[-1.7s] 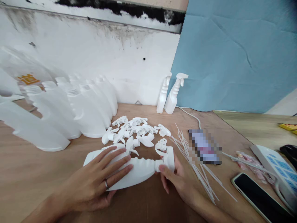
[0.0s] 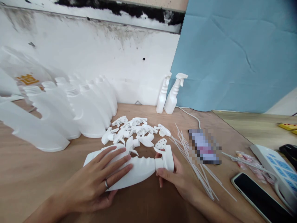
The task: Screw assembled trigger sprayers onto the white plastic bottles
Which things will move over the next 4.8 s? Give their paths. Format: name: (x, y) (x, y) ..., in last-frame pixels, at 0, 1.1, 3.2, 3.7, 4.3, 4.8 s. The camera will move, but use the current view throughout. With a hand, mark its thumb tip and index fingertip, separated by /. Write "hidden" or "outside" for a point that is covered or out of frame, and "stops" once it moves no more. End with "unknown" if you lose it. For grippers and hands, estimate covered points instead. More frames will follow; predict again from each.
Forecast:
white plastic bottle: (122, 168) (122, 167) (150, 98) (154, 98) stops
white trigger sprayer: (167, 159) (165, 155) (152, 74) (157, 78) stops
white trigger sprayer: (131, 145) (131, 145) (131, 145) (131, 145) (135, 145) (137, 149)
left hand: (112, 182)/(133, 166) (124, 179)/(138, 161) (153, 99)/(149, 93) (157, 102)/(151, 95) (142, 153)/(140, 138) (133, 156)/(140, 148)
right hand: (158, 167)/(158, 158) (157, 156)/(158, 158) unknown

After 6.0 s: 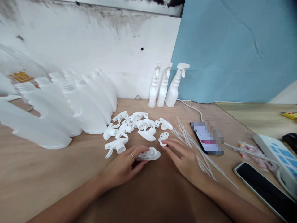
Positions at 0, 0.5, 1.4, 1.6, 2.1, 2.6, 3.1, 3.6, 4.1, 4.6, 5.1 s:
small white ring gasket: (163, 144) (155, 150) (154, 151) (152, 153) (152, 153) (152, 152) hidden hidden hidden hidden hidden
thin plastic dip tube: hidden hidden hidden hidden hidden hidden hidden (192, 152) (194, 143) (187, 117) (162, 109)
left hand: (144, 162)/(150, 150) (145, 163)/(151, 152) (145, 163)/(153, 152) (147, 164)/(154, 154) (147, 163)/(154, 156) (148, 162)/(155, 156) (147, 162)/(154, 156) (146, 162)/(151, 149) (147, 164)/(152, 149) (149, 163)/(151, 151) (149, 163)/(152, 152)
right hand: (167, 147)/(162, 143) (160, 159)/(151, 153) (157, 160)/(152, 155) (155, 163)/(152, 157) (154, 162)/(152, 158) (155, 160)/(154, 160) (155, 163)/(148, 152) (180, 136)/(182, 138) (187, 128)/(185, 123) (164, 141)/(164, 145) (153, 151)/(155, 155)

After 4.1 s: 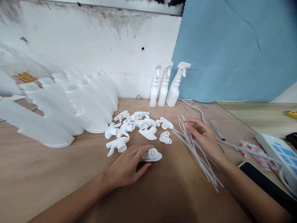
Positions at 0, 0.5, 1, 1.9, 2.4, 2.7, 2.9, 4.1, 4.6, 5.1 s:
white plastic bottle: (39, 124) (39, 124) (39, 124) (39, 124) (39, 124) (39, 124) (58, 127) (122, 155) (123, 158) (123, 159)
white trigger sprayer: (153, 155) (153, 156) (154, 156) (151, 161) (217, 126) (203, 124) (204, 124) (170, 146) (169, 149) (170, 150)
thin plastic dip tube: (195, 142) (187, 116) (163, 108) (139, 120) (173, 120) (165, 135) (166, 132) hidden hidden hidden
left hand: (148, 163)/(153, 148) (150, 161)/(152, 149) (150, 162)/(153, 151) (152, 161)/(154, 155) unknown
right hand: (187, 127)/(185, 122) (164, 140)/(164, 144) (154, 149)/(155, 154) (159, 167)/(145, 161) (213, 131)/(207, 123) (210, 124)/(198, 125) (209, 124)/(197, 123) (169, 148)/(164, 146) (162, 159)/(163, 145) (163, 152)/(163, 146)

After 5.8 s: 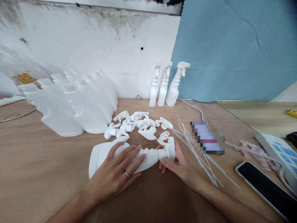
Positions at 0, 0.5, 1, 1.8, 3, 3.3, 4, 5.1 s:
white plastic bottle: (123, 159) (123, 159) (123, 160) (124, 162) (129, 177) (127, 146) (141, 91) (150, 90)
white trigger sprayer: (169, 150) (170, 149) (170, 152) (174, 153) (179, 152) (174, 114) (141, 67) (153, 67)
left hand: (139, 170)/(146, 156) (138, 170)/(145, 156) (139, 171)/(145, 158) (139, 172)/(145, 159) (150, 184)/(157, 139) (131, 136)/(133, 125) (144, 94)/(140, 88) (158, 95)/(148, 84)
right hand: (161, 157)/(164, 144) (162, 159)/(159, 149) (161, 163)/(159, 153) (161, 153)/(168, 165) (168, 155)/(170, 161) (170, 151)/(166, 156) (161, 155)/(159, 142) (164, 152)/(160, 141)

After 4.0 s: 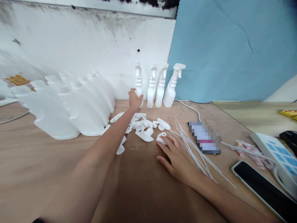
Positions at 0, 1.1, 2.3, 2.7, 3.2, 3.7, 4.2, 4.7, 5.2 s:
white plastic bottle: (139, 92) (147, 91) stops
white trigger sprayer: (138, 69) (150, 69) stops
white trigger sprayer: (121, 147) hidden (119, 146) (120, 148) (150, 160) (149, 153) (148, 156) (151, 156) (151, 156)
small white ring gasket: hidden hidden hidden (165, 135) (164, 145) (161, 148) (150, 153) stops
left hand: (142, 96)/(137, 90) (155, 96)/(146, 85) (129, 135)/(131, 134) (118, 160)/(125, 154) (145, 157)/(151, 148) (147, 159)/(151, 149) (148, 162)/(153, 149) (148, 164)/(153, 152) (148, 163)/(154, 155)
right hand: (159, 157)/(157, 143) (162, 154)/(157, 142) (162, 152)/(159, 140) (167, 150)/(160, 141) (169, 147)/(165, 148) (167, 151)/(161, 151) (160, 160)/(150, 158) (157, 162)/(152, 154) (156, 161)/(149, 154)

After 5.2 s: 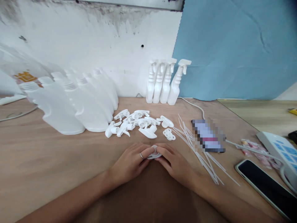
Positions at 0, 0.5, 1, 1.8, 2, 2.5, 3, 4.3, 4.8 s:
thin plastic dip tube: hidden hidden hidden (197, 151) (196, 150) (197, 138) (181, 146) (206, 126) (182, 113)
left hand: (151, 159)/(157, 152) (150, 159)/(155, 154) (151, 159)/(157, 156) (148, 159)/(155, 149) (148, 159)/(155, 149) (149, 158)/(155, 146) stops
right hand: (158, 157)/(152, 151) (159, 158)/(151, 152) (159, 159)/(152, 150) (187, 135)/(186, 127) (188, 136)/(184, 129) (192, 128)/(189, 121) (174, 148)/(173, 151) (166, 140)/(164, 141) (159, 145)/(159, 151)

